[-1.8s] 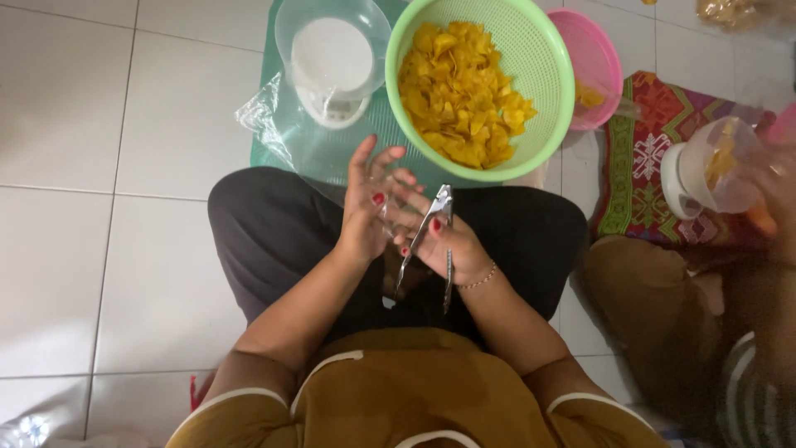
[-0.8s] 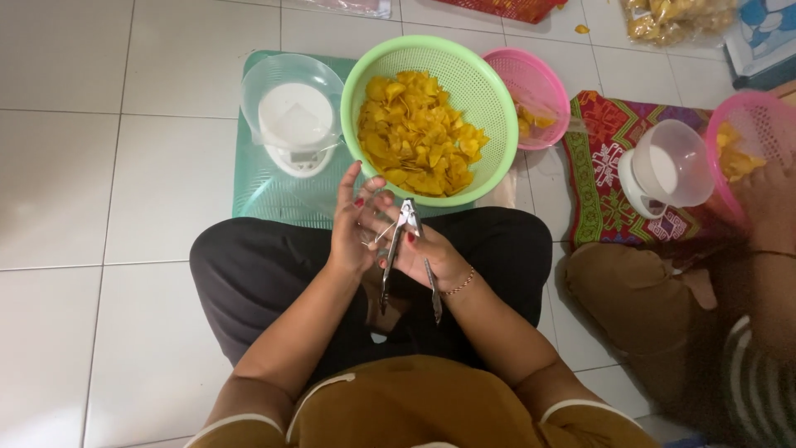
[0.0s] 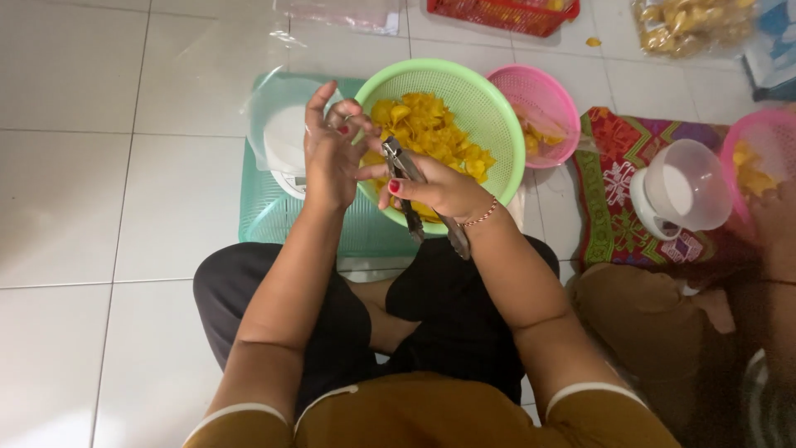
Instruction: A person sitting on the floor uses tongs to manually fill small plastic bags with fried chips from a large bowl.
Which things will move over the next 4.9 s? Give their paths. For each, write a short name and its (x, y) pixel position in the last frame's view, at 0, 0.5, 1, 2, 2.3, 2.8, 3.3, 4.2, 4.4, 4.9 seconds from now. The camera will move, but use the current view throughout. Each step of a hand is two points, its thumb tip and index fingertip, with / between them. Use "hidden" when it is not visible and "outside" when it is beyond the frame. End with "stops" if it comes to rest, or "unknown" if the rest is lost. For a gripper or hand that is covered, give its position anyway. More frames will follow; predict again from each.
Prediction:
metal tongs: (417, 193) (457, 168) (431, 151) (445, 143) (465, 134) (490, 127) (461, 143) (398, 209) (393, 208) (409, 202)
small clear plastic bag: (311, 124) (311, 146) (296, 148) (303, 158) (301, 159) (299, 157) (298, 158) (312, 165) stops
yellow fried chip: hidden hidden hidden hidden hidden hidden hidden (335, 180) (330, 175) (317, 162)
left hand: (350, 140)/(331, 85) (303, 138)/(309, 121) (299, 143)/(303, 125) (306, 153)/(313, 148) (307, 155)/(308, 139) (307, 155)/(308, 139) (306, 154)/(307, 138) stops
right hand: (388, 186)/(368, 184) (476, 131)/(443, 122) (426, 139)/(441, 122) (424, 157)/(441, 138) (438, 143)/(453, 124) (464, 137)/(480, 111) (443, 156)/(445, 134) (372, 218)/(383, 202) (370, 219)/(382, 200) (379, 209)/(395, 186)

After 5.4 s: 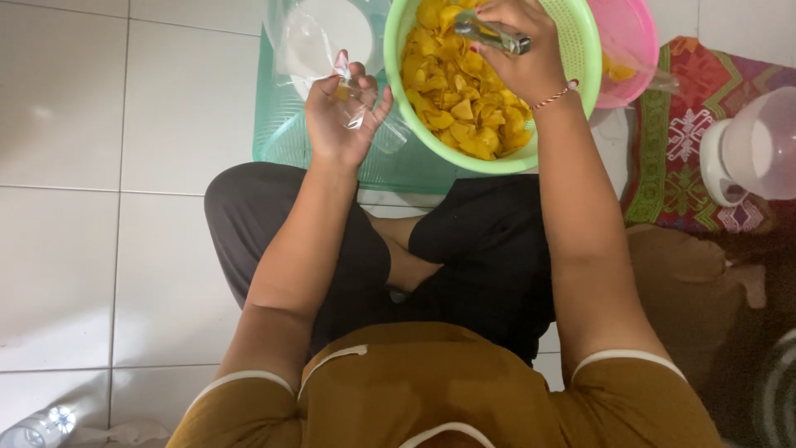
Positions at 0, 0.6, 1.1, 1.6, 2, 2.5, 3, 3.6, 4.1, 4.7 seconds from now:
metal tongs: (490, 34) (530, 112) (435, 165) (434, 168) (450, 156) (456, 161) (470, 155) (598, 73) (488, 93) (543, 77)
small clear plastic bag: (336, 87) (331, 87) (349, 104) (355, 100) (348, 96) (348, 100) (358, 111) stops
yellow fried chip: hidden (398, 120) (360, 114) hidden hidden hidden hidden hidden hidden hidden
left hand: (335, 78)/(340, 56) (327, 76)/(332, 55) (345, 85)/(352, 67) (371, 96)/(377, 65) (352, 89)/(356, 58) (342, 84)/(346, 62) (337, 82)/(341, 59) (328, 80)/(332, 59) (333, 82)/(335, 60) (335, 83)/(338, 63)
right hand: (469, 47)/(479, 19) (504, 123)/(527, 94) (404, 167)/(427, 150) (408, 166)/(431, 157) (418, 170)/(457, 145) (425, 165)/(452, 146) (441, 160)/(469, 139) (571, 69)/(600, 56) (457, 115)/(483, 67) (514, 81)/(540, 58)

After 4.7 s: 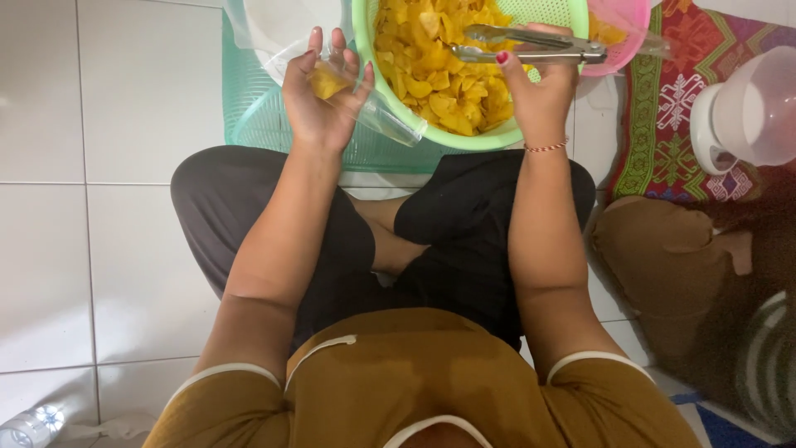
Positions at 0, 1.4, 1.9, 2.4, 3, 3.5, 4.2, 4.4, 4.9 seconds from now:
metal tongs: (531, 47) (519, 56) (514, 59) (514, 62) (513, 62) (510, 62) (543, 68) (541, 72) (491, 115)
small clear plastic bag: (332, 83) (331, 83) (332, 83) (331, 82) (331, 81) (328, 80) (310, 68) stops
yellow fried chip: hidden hidden hidden hidden hidden hidden (431, 42) (427, 48) (381, 102)
left hand: (310, 56)/(313, 34) (311, 56)/(314, 32) (313, 56)/(313, 33) (308, 56)/(314, 34) (308, 53)/(311, 30) (307, 53)/(308, 30) (280, 47)/(278, 18) (274, 46)/(273, 18) (273, 43)/(277, 14)
right hand: (500, 52)/(528, 27) (489, 61)/(509, 41) (487, 67)/(507, 46) (487, 63)/(503, 50) (485, 70)/(504, 48) (481, 70)/(501, 50) (517, 75)/(540, 47) (522, 82)/(543, 53) (458, 125)/(485, 97)

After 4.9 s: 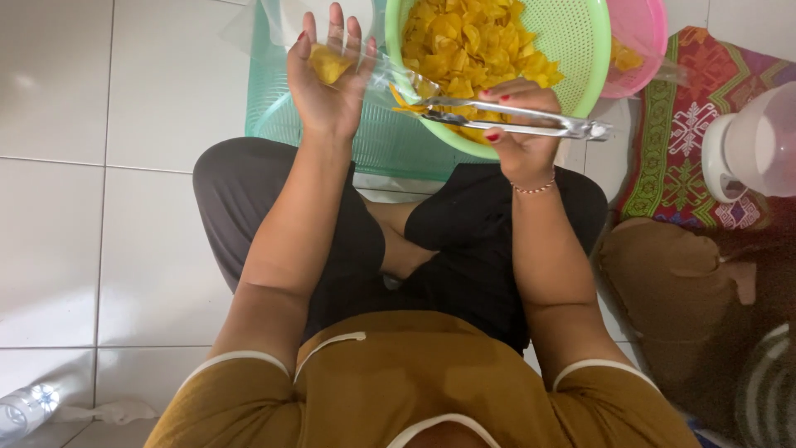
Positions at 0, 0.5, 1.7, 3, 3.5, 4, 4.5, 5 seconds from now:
metal tongs: (512, 119) (470, 140) (493, 127) (587, 26) (505, 114) (466, 129) (447, 132) (444, 126)
small clear plastic bag: (333, 65) (364, 83) (351, 71) (352, 75) (347, 71) (354, 77) (360, 78) (362, 79)
yellow fried chip: (405, 102) (386, 100) (365, 75) hidden hidden hidden hidden hidden
yellow fried chip: hidden hidden hidden hidden (399, 110) (376, 91) (374, 87) hidden
left hand: (302, 41)/(307, 13) (340, 53)/(348, 18) (334, 52)/(337, 18) (322, 47)/(323, 19) (319, 46)/(323, 20) (320, 46)/(326, 21) (338, 51)/(343, 26) (351, 57)/(350, 28)
right hand: (479, 127)/(508, 102) (430, 144)/(457, 125) (456, 139)/(486, 105) (567, 22)/(579, 15) (464, 135)/(489, 96) (430, 144)/(454, 117) (418, 148)/(433, 123) (414, 135)/(433, 114)

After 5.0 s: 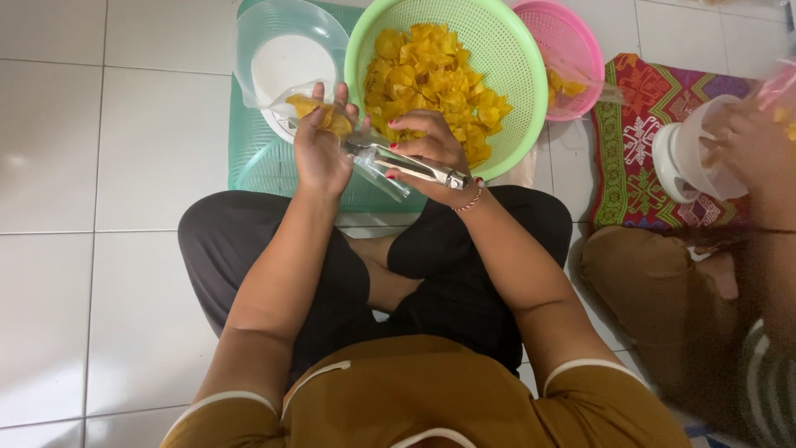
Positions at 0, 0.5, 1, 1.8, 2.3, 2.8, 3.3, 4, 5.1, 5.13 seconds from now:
metal tongs: (405, 163) (415, 160) (472, 108) (474, 95) (509, 65) (492, 82) (486, 91) (489, 92) (483, 99) (483, 99)
right hand: (380, 174)/(394, 154) (387, 175)/(402, 150) (449, 130)/(467, 110) (456, 107)/(467, 93) (486, 70)/(510, 53) (470, 97)/(482, 83) (466, 101)/(484, 82) (475, 97)/(487, 84) (462, 105)/(476, 92) (462, 106)/(475, 92)

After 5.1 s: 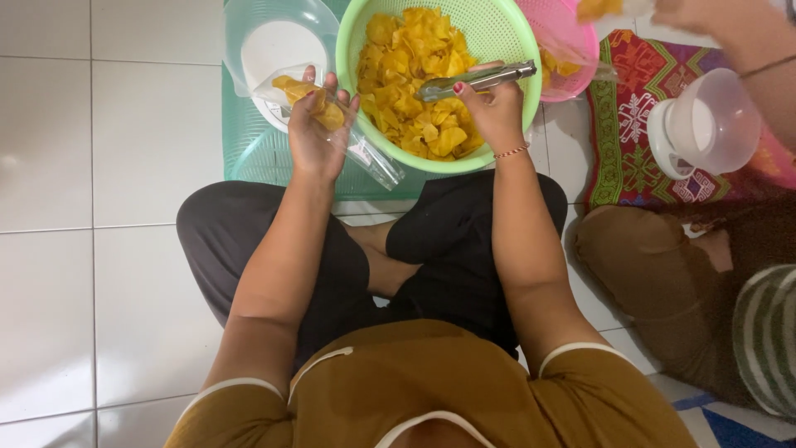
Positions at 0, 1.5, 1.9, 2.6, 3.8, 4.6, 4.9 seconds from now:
metal tongs: (479, 80) (479, 79) (501, 73) (463, 86) (443, 93) (449, 138) (400, 160)
small clear plastic bag: (322, 111) (328, 113) (325, 114) (327, 115) (326, 114) (283, 103) (316, 109)
yellow fried chip: hidden hidden hidden hidden hidden (347, 137) (321, 117)
left hand: (314, 96)/(309, 71) (315, 97)/(311, 69) (315, 97)/(311, 70) (316, 98)/(313, 70) (316, 97)/(312, 68) (250, 87)/(255, 56) (303, 93)/(309, 74)
right hand: (458, 88)/(470, 73) (458, 86)/(471, 68) (478, 73)/(491, 65) (438, 97)/(453, 71) (422, 106)/(427, 84) (427, 155)/(442, 125) (372, 168)/(385, 146)

